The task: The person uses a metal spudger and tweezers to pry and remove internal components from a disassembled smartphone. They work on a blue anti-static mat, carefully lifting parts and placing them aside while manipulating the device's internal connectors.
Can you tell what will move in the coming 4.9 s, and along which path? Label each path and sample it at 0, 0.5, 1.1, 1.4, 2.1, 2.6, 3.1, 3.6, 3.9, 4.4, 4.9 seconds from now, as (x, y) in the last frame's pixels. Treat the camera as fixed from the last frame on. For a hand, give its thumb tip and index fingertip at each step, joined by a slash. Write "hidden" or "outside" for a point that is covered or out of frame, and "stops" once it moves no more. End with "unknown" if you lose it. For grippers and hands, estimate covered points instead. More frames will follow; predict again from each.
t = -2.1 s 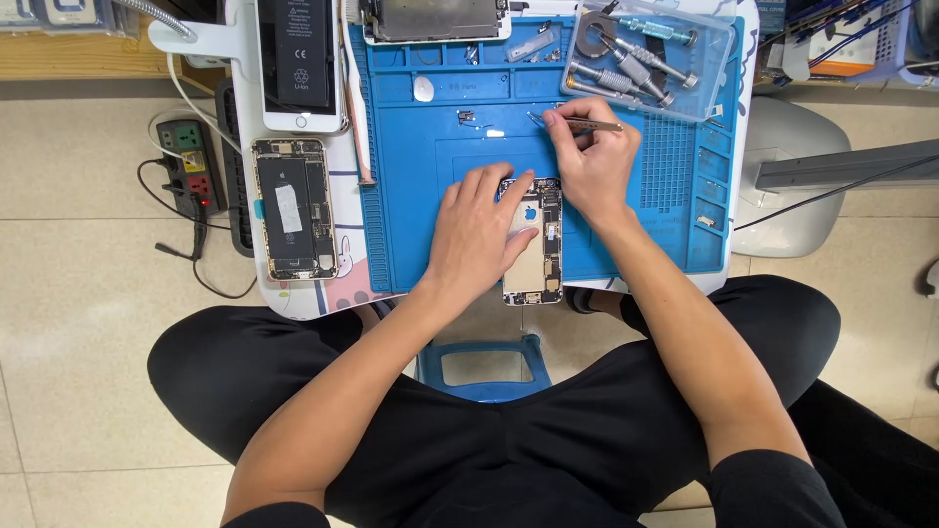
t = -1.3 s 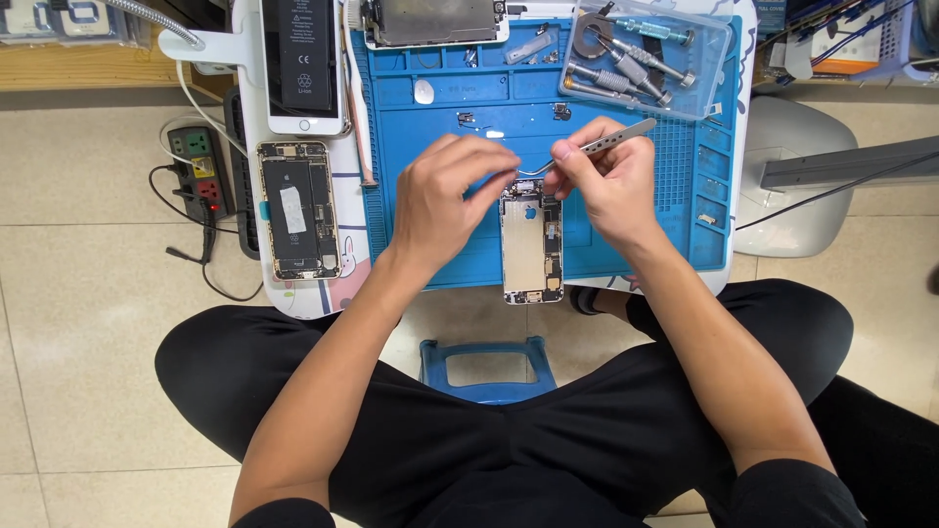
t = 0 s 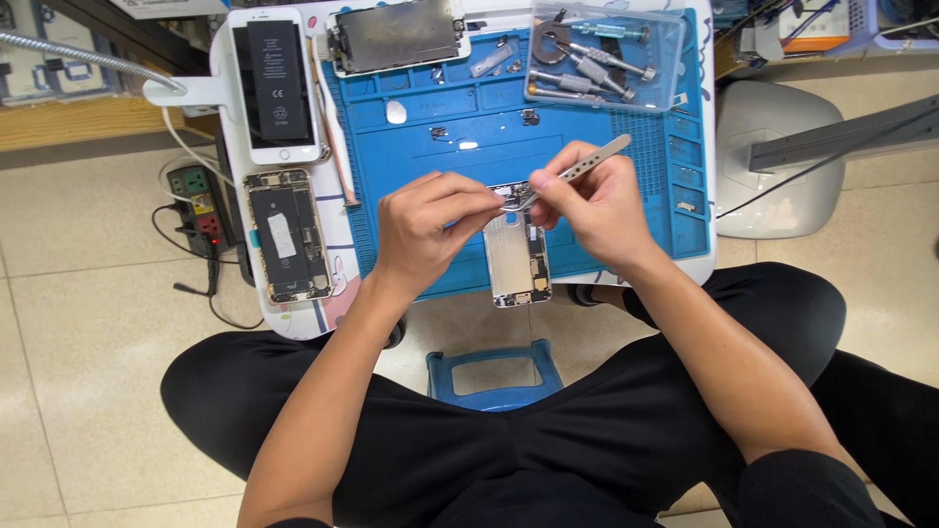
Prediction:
curved metal tweezers: (575, 172) (581, 221) (573, 228) (568, 230) (584, 231) (595, 190) (570, 187) stops
left hand: (495, 197)/(502, 207) (499, 198)/(500, 189) (502, 200)/(503, 191) (502, 199)/(504, 191) (517, 210)/(516, 198) (494, 221)/(494, 195) (499, 240)/(500, 197) stops
right hand: (530, 179)/(535, 190) (531, 200)/(530, 205) (526, 205)/(521, 215) (521, 208)/(515, 219) (536, 215)/(533, 225) (556, 190)/(555, 190) (539, 183)/(539, 185) stops

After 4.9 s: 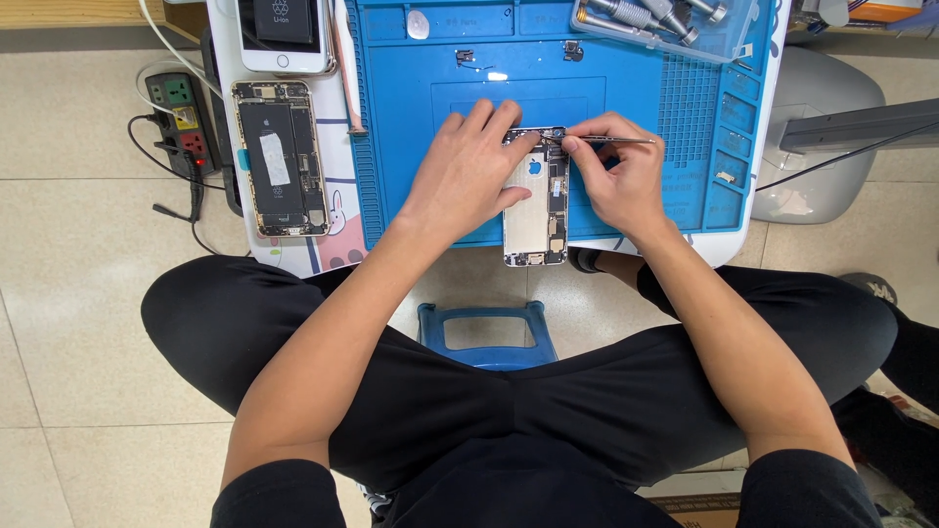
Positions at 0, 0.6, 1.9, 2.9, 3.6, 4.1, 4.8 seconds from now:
curved metal tweezers: (603, 139) (603, 140) (602, 142) (603, 141) (612, 122) stops

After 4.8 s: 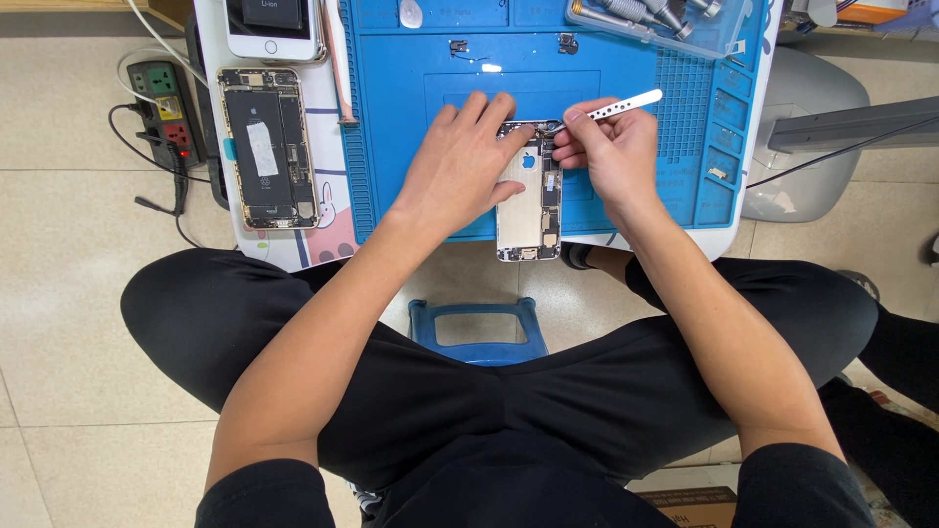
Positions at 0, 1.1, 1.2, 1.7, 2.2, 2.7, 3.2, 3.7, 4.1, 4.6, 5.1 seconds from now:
curved metal tweezers: (602, 113) (601, 112) (602, 112) (601, 113) (603, 112) (604, 115) (603, 114) (604, 114) (662, 90) (624, 144) (625, 144)
right hand: (567, 112)/(562, 117) (567, 112)/(563, 116) (567, 112)/(563, 116) (567, 112)/(561, 116) (568, 111)/(562, 116) (568, 112)/(565, 118) (567, 112)/(564, 118) (568, 112)/(565, 117) (621, 87)/(621, 85) (642, 134)/(621, 130) (728, 1)/(725, 3)

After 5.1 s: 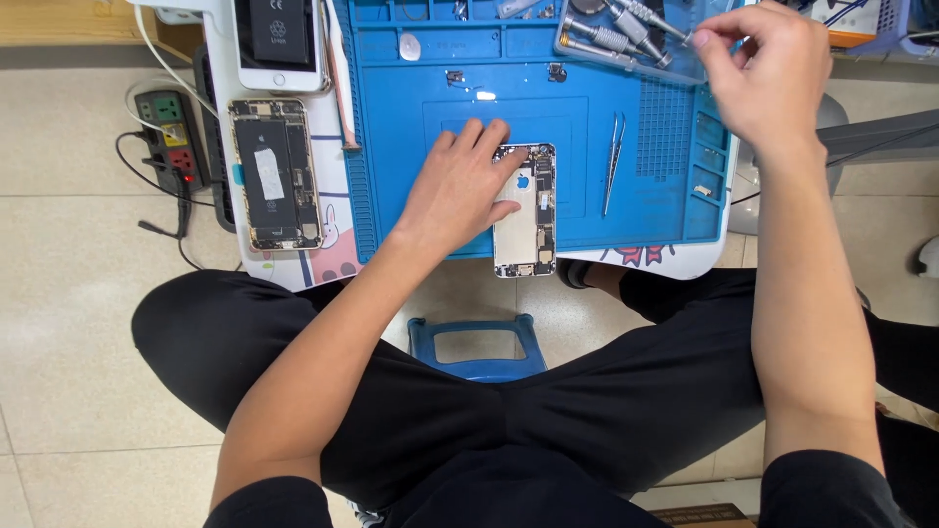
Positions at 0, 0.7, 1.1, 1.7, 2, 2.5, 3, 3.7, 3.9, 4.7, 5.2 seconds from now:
thick silver precision screwdriver: (629, 26) (662, 6) (735, 90) (655, 116) (638, 118) (628, 121) (574, 125) (569, 131) (571, 131) (562, 142) (547, 138)
right hand: (703, 33)/(700, 35) (660, 37)/(665, 32) (642, 104)/(644, 99) (589, 142)/(631, 102) (586, 151)/(616, 110) (567, 147)/(641, 109) (550, 145)/(606, 114) (543, 146)/(593, 118) (541, 146)/(590, 118) (540, 150)/(579, 128) (545, 145)/(568, 125)

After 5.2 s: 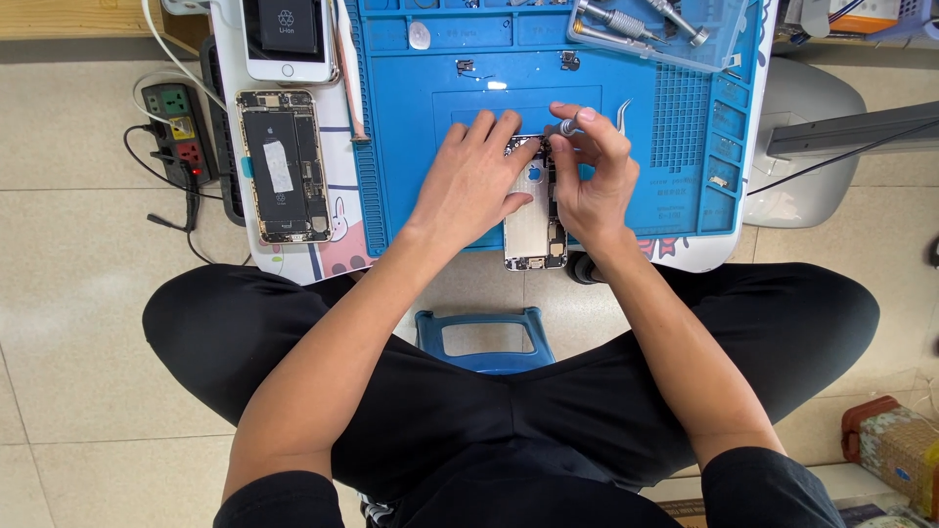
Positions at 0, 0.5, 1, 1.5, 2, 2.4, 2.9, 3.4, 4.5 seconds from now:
thick silver precision screwdriver: (568, 128) (559, 125) (557, 128) (558, 128) (551, 128) (554, 126) (548, 135) (564, 135) (664, 2)
right hand: (557, 136)/(580, 115) (563, 119)/(570, 110) (551, 112)/(566, 117) (556, 113)/(566, 121) (557, 117)/(555, 112) (555, 111)/(559, 107) (544, 120)/(548, 129) (559, 117)/(567, 125) (688, 23)/(688, 6)

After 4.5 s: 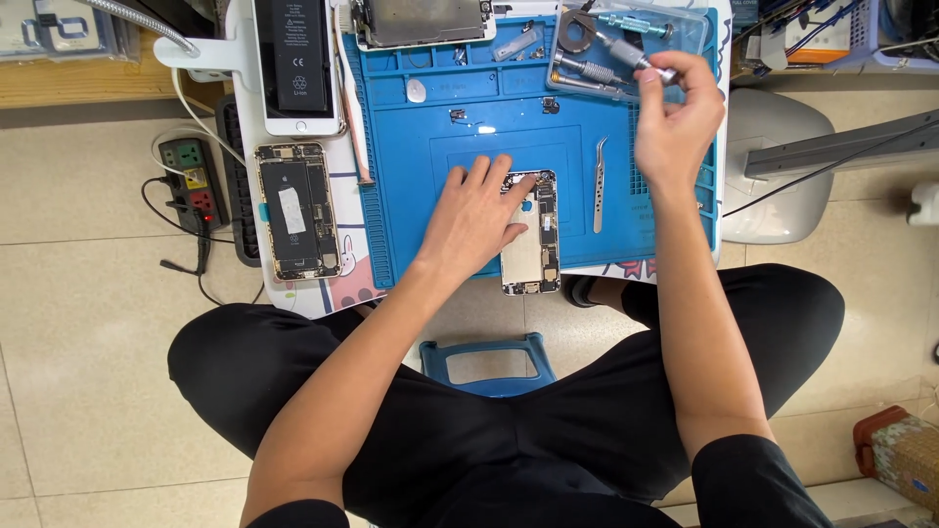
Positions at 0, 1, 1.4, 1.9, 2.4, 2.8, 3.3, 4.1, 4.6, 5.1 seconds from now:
curved metal tweezers: (599, 186) (599, 186) (599, 186) (599, 186) (599, 186) (599, 186) (599, 186) (589, 171) (579, 163) (581, 185)
open silver phone chassis without battery: (530, 232) (530, 232) (530, 232) (530, 232) (517, 228) (512, 219) (475, 209) (508, 176) (507, 166) (523, 191)
left hand: (522, 225)/(528, 173) (549, 296)/(589, 227) (496, 390)/(486, 266) (568, 335)/(572, 335) (489, 275)/(489, 244) (519, 275)/(501, 200) (501, 209)/(483, 253) (504, 190)/(487, 212) (497, 196)/(487, 205) (492, 212)/(490, 222)
right hand: (651, 72)/(649, 58) (569, 281)/(624, 114) (513, 366)/(555, 242) (541, 278)/(554, 262) (522, 294)/(533, 294) (502, 272)/(518, 285) (532, 255)/(536, 241) (581, 174)/(595, 175) (589, 169)/(577, 163) (586, 181)/(583, 203)

